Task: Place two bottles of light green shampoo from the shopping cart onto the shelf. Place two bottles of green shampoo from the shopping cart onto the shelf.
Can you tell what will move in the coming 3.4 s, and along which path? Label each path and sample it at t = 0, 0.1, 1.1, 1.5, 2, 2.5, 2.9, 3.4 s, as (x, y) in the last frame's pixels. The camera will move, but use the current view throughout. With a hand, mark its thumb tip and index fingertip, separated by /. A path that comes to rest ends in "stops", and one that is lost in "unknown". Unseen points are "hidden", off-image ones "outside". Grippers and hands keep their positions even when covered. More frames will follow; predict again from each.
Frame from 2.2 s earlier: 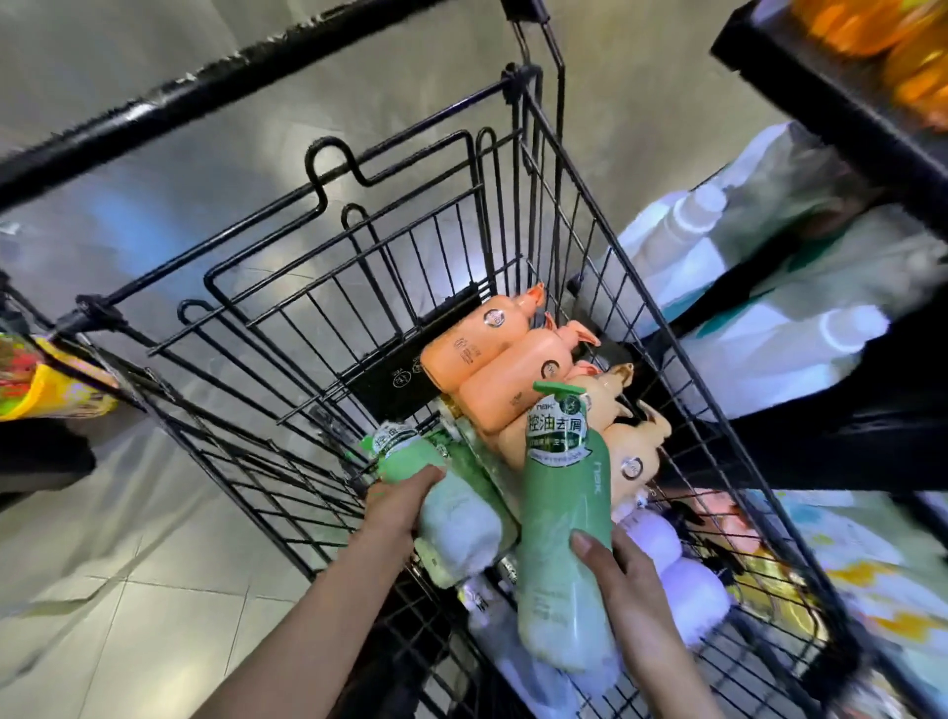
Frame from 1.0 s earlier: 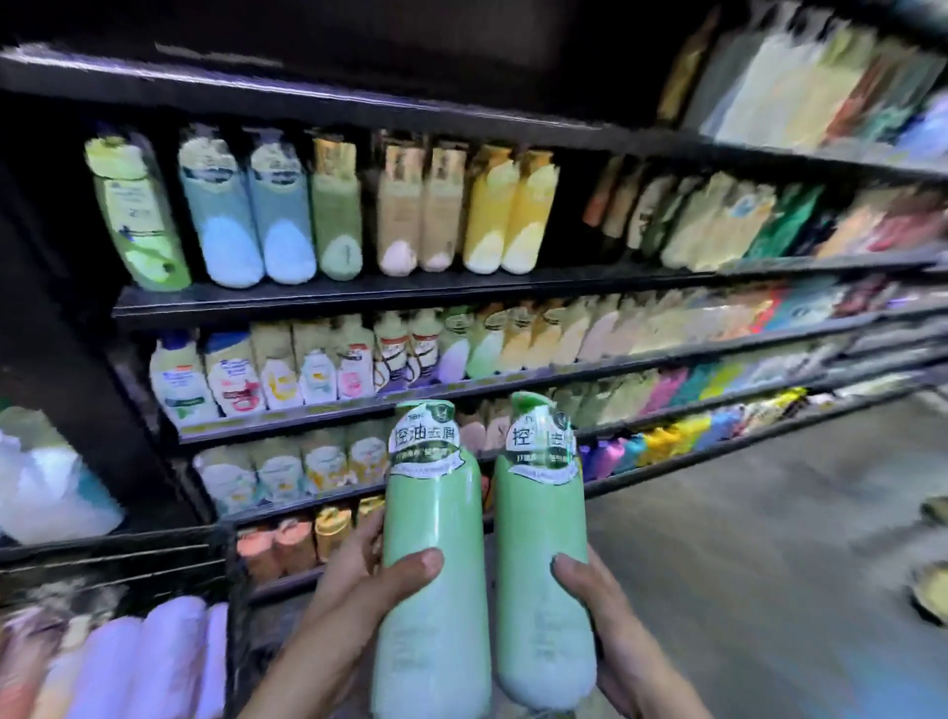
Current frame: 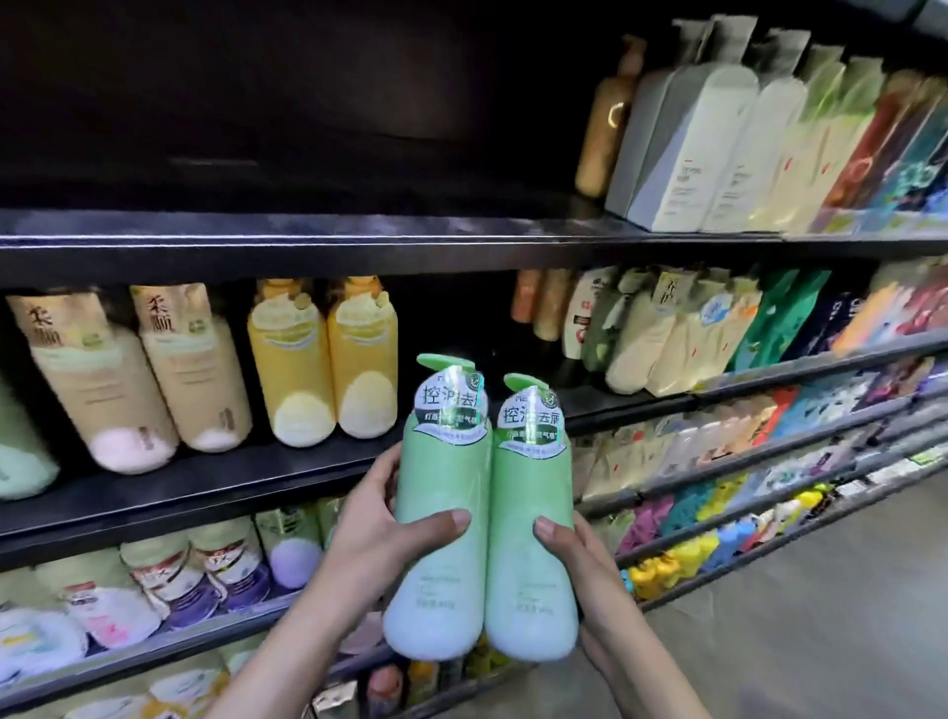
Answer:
light green pump shampoo bottle: (441, 519) (463, 469) (463, 341) (449, 332) (432, 322) (426, 321) (435, 313) hidden
light green pump shampoo bottle: (530, 526) (538, 474) (518, 342) (495, 334) (474, 325) (467, 323) (479, 308) hidden
left hand: (471, 536)/(438, 446) (488, 488)/(449, 414) (478, 388)/(425, 380) (460, 375)/(415, 351) (449, 340)/(394, 339) (434, 348)/(396, 345) (457, 474)/(422, 436) outside
right hand: (527, 540)/(510, 501) (531, 488)/(514, 464) (499, 397)/(522, 372) (482, 386)/(491, 352) (463, 356)/(474, 326) (459, 350)/(469, 321) (463, 444)/(450, 414) outside

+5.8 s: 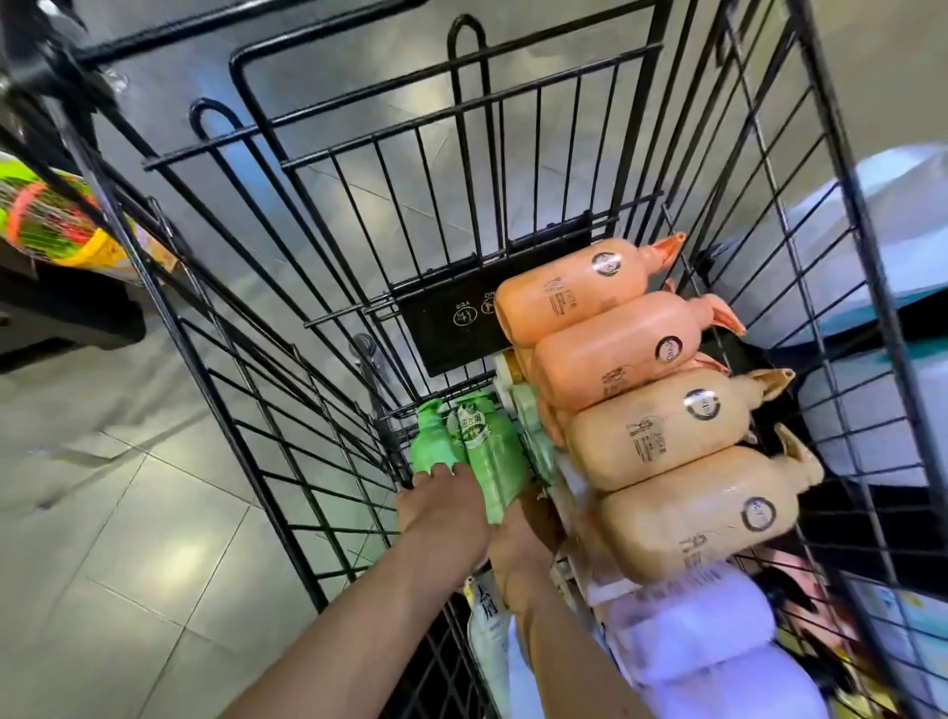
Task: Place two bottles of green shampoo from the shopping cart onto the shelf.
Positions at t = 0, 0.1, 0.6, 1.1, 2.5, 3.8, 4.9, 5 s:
green pump shampoo bottle: (436, 452) (433, 452) (440, 485) (460, 492) hidden hidden hidden hidden
green pump shampoo bottle: (493, 457) (494, 456) (528, 599) (591, 670) hidden hidden hidden hidden
left hand: (469, 516)/(453, 468) (464, 515)/(447, 470) (444, 501)/(422, 479) (480, 497)/(405, 457) unknown
right hand: (495, 526)/(502, 486) (484, 529)/(513, 506) (509, 639)/(540, 606) outside/(580, 663) unknown

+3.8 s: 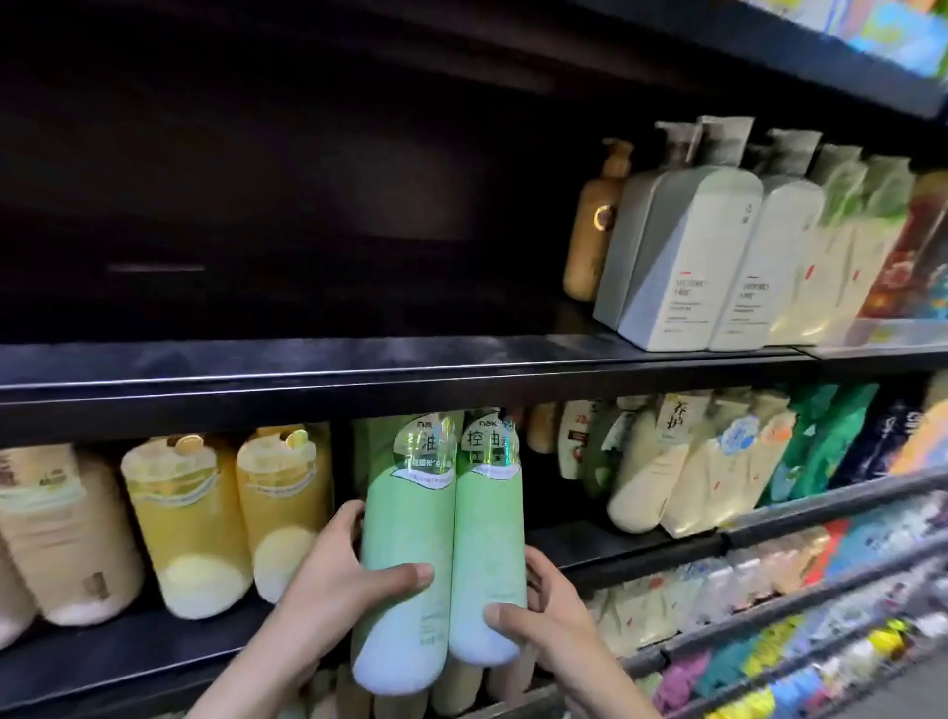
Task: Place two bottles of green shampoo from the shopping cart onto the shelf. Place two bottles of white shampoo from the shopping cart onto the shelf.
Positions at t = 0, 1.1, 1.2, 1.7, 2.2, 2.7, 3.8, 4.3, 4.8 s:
green pump shampoo bottle: (406, 560) (418, 487) (410, 480) (400, 469) (393, 472) stops
green pump shampoo bottle: (487, 541) (475, 478) (470, 473) (460, 461) stops
left hand: (432, 590)/(402, 515) (428, 523)/(382, 485) (418, 516)/(385, 502) (398, 509)/(371, 504) outside unknown
right hand: (479, 631)/(489, 561) (470, 551)/(474, 483) (464, 544)/(467, 481) (455, 532)/(465, 472) outside/(324, 709) unknown

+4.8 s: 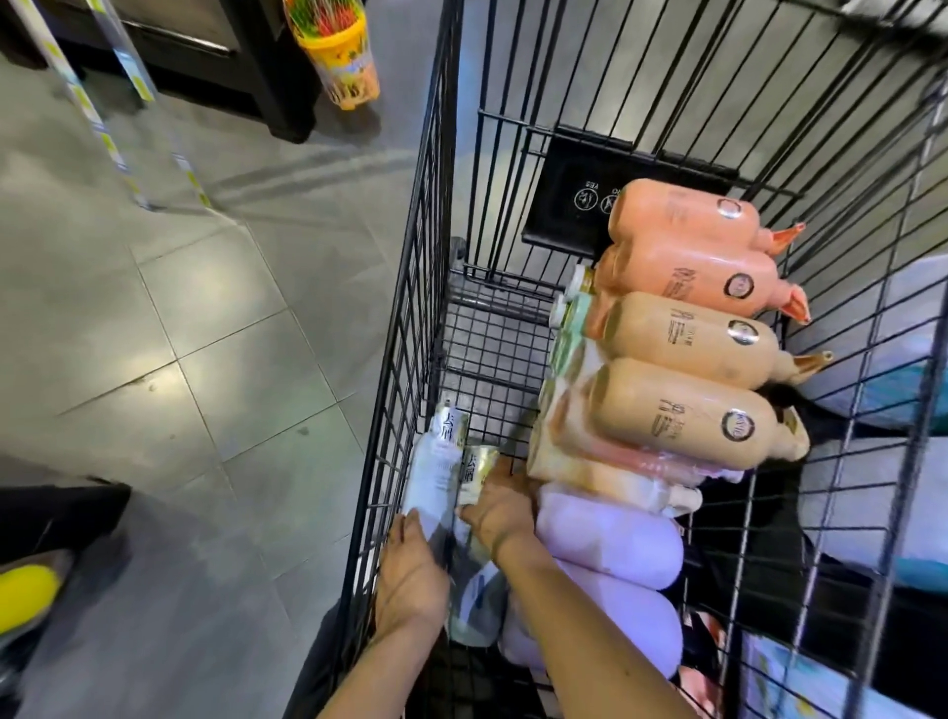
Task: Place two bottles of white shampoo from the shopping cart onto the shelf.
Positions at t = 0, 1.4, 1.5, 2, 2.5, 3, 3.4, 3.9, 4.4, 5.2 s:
pale blue-white pump shampoo bottle: (432, 486) (475, 515) (490, 523) outside hidden hidden hidden hidden hidden hidden
pale gray-white pump shampoo bottle: (477, 556) (620, 530) (658, 559) outside hidden hidden hidden hidden hidden hidden
left hand: (427, 550)/(408, 503) (500, 524)/(454, 516) (519, 542)/(465, 521) outside unknown
right hand: (470, 493)/(498, 466) (626, 551)/(684, 508) (662, 584)/(730, 547) unknown

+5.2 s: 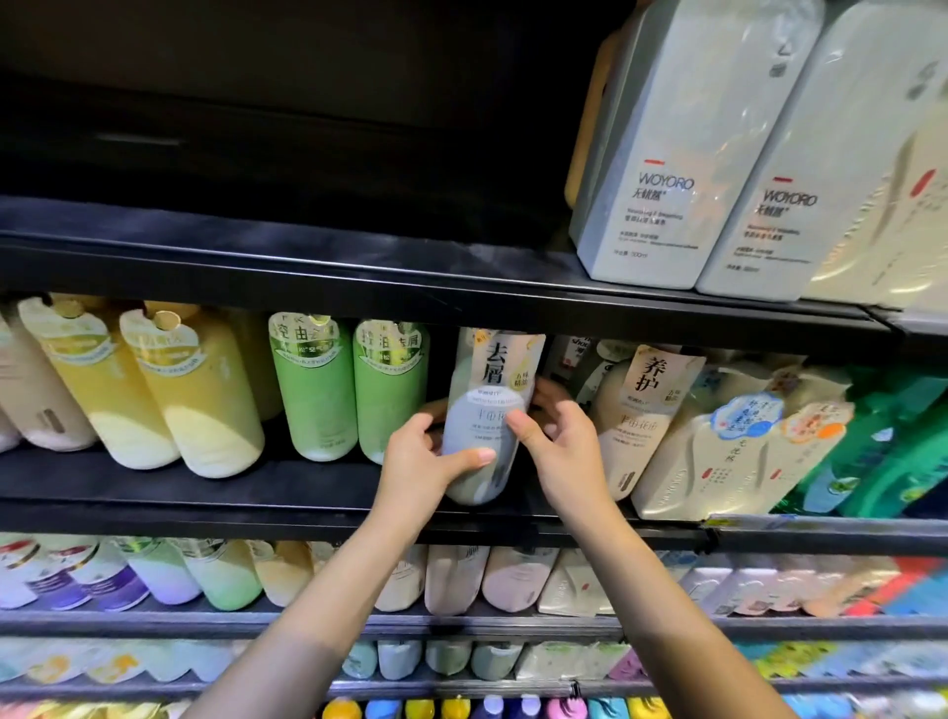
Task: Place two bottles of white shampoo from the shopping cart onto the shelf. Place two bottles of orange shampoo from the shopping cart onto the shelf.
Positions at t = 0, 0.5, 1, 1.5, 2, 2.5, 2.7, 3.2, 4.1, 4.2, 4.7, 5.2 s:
pale blue-white pump shampoo bottle: (486, 422) (486, 414) (486, 399) (486, 398) (486, 398) (486, 398) (486, 398) hidden hidden hidden hidden hidden
left hand: (490, 459)/(464, 421) (481, 467)/(455, 439) (485, 447)/(454, 457) (428, 465)/(412, 438) (338, 441)/(291, 419) (328, 458)/(284, 428) (232, 581)/(196, 522) unknown
right hand: (506, 412)/(517, 406) (499, 467)/(509, 438) (498, 448)/(497, 447) (497, 470)/(511, 441) (376, 434)/(404, 457) (366, 478)/(412, 446) (261, 574)/(290, 508) outside outside outside outside outside

